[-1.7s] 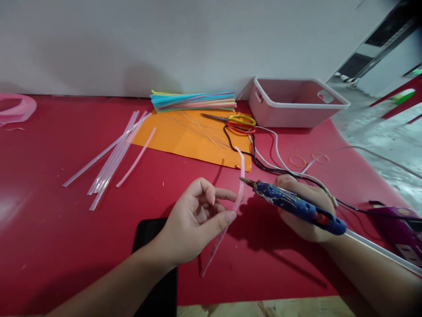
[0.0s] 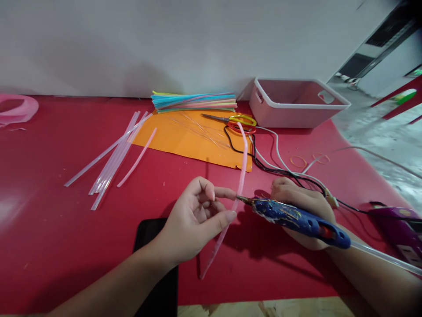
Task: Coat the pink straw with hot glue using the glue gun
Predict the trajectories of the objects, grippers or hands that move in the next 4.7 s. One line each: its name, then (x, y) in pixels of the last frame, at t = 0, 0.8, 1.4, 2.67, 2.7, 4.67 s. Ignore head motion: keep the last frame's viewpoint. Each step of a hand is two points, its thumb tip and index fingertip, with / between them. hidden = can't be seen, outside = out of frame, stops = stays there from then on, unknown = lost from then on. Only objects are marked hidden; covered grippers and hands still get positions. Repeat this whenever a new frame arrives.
long pink straw: (237, 201) (237, 201) (237, 204) (234, 206) (235, 205) (245, 214)
blue hot glue gun: (297, 219) (299, 218) (299, 217) (293, 225) (293, 225) (303, 195)
left hand: (235, 211)/(207, 205) (238, 211)/(209, 205) (237, 213)/(208, 206) (239, 210)/(208, 200) (239, 210)/(208, 200) (244, 224)/(221, 214)
right hand: (277, 218)/(272, 214) (276, 215)/(274, 214) (274, 213)/(276, 214) (280, 225)/(268, 219) (280, 225)/(268, 219) (268, 218)/(256, 199)

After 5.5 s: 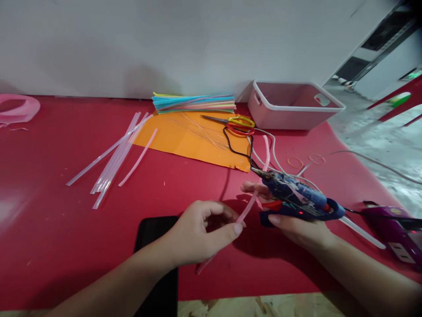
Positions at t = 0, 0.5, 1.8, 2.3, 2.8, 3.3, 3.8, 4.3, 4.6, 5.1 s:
long pink straw: (247, 209) (232, 192) (236, 191) (237, 190) (235, 197) (234, 200) (235, 203) (236, 203) (236, 204) (235, 210)
blue hot glue gun: (299, 197) (303, 204) (292, 214) (288, 219) (291, 216) (293, 215) (294, 213) (295, 213) (294, 212) (292, 208)
left hand: (248, 231)/(241, 231) (234, 207)/(229, 210) (235, 206)/(235, 213) (236, 207)/(236, 204) (237, 211)/(237, 208) (238, 213)/(238, 205) (239, 217)/(238, 200) (239, 220)/(239, 197) (238, 221)/(239, 196) (240, 224)/(240, 195)
right hand: (268, 218)/(251, 192) (271, 204)/(273, 207) (269, 212)/(274, 218) (269, 219)/(272, 223) (272, 217)/(271, 220) (269, 215)/(273, 219) (272, 214)/(274, 217) (272, 211)/(278, 217) (271, 208)/(276, 215) (274, 208)/(274, 213)

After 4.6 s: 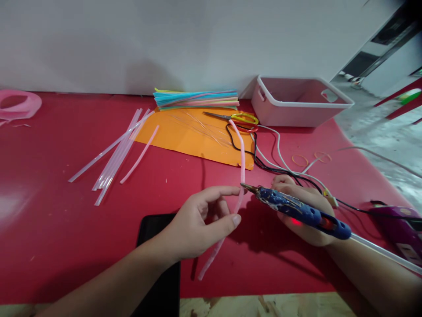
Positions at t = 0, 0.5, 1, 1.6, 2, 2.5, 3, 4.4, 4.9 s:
long pink straw: (239, 202) (238, 208) (239, 212) (255, 220) (247, 226) (232, 211) (237, 205) stops
blue hot glue gun: (299, 210) (297, 207) (324, 194) (313, 211) (299, 229) (303, 204) (299, 212) (301, 209) (294, 212)
left hand: (242, 219)/(242, 193) (243, 222)/(243, 193) (245, 227)/(244, 200) (252, 243)/(257, 224) (255, 242)/(242, 241) (240, 212)/(232, 212) (244, 218)/(237, 215) (238, 209)/(240, 202) (240, 212)/(238, 203)
right hand: (275, 207)/(280, 213) (278, 206)/(278, 211) (274, 192)/(279, 193) (265, 215)/(247, 199) (259, 230)/(243, 220) (274, 211)/(274, 202) (278, 215)/(276, 214) (278, 213)/(280, 211) (275, 215)/(277, 212)

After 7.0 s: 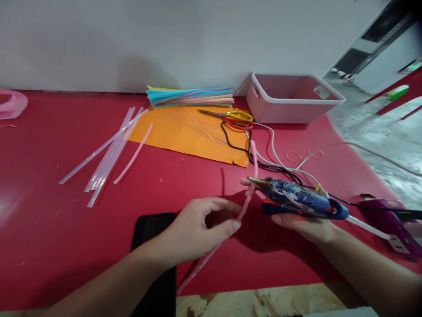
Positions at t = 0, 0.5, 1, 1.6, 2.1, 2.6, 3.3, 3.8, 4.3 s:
long pink straw: (240, 217) (247, 201) (235, 185) (231, 188) (231, 187) (229, 188) (229, 185) (235, 182) (242, 184)
blue hot glue gun: (298, 198) (307, 177) (291, 194) (276, 211) (277, 211) (279, 208) (296, 193) (296, 172) (284, 161)
left hand: (243, 223)/(244, 218) (240, 218)/(237, 212) (231, 198)/(214, 191) (231, 198)/(216, 186) (231, 198)/(220, 186) (232, 197)/(219, 182) (230, 193)/(218, 178) (239, 199)/(224, 180) (252, 197)/(241, 187)
right hand: (268, 216)/(253, 191) (278, 198)/(264, 165) unknown

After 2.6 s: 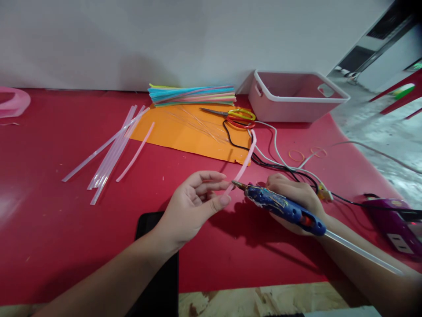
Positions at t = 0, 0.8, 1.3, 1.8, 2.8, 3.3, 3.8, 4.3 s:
long pink straw: (231, 187) (231, 184) (237, 180) (245, 183) (219, 186) (223, 172) stops
blue hot glue gun: (282, 207) (299, 192) (299, 171) (287, 159) hidden (274, 189) (269, 190) (266, 188)
left hand: (235, 195)/(222, 180) (233, 192)/(220, 177) (242, 197)/(227, 178) (255, 195)/(244, 185) (228, 173)/(214, 162) (227, 176)/(214, 166) stops
right hand: (266, 206)/(268, 209) (269, 191)/(272, 194) (264, 188)/(252, 175) (257, 181)/(244, 171) unknown

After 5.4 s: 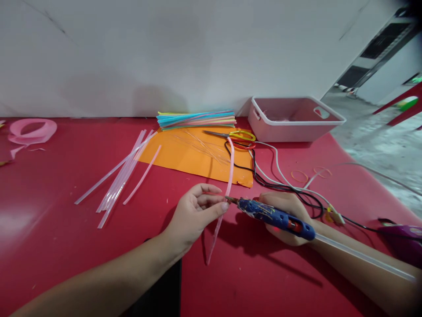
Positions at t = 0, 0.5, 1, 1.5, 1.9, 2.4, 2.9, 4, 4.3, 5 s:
long pink straw: (225, 201) (226, 201) (226, 202) (226, 203) (219, 204) (227, 216) (276, 280) (303, 314) (241, 240) (217, 225)
blue hot glue gun: (273, 217) (272, 213) (274, 211) (273, 208) (265, 193) (244, 214) (256, 233) (256, 233) (247, 215) (259, 194)
left hand: (232, 204)/(217, 195) (232, 204)/(215, 199) (232, 205)/(216, 200) (234, 206)/(216, 201) (225, 195)/(209, 191) (238, 221)/(218, 207) outside/(272, 252) outside/(264, 259) (259, 237)/(225, 218) (221, 209)/(205, 203)
right hand: (262, 220)/(261, 220) (261, 218)/(265, 219) (261, 215)/(266, 218) (262, 213)/(270, 217) (263, 203)/(260, 196) (268, 209)/(249, 198) (296, 260)/(264, 248) (288, 231)/(259, 233) (268, 211)/(249, 196) (264, 205)/(255, 195)

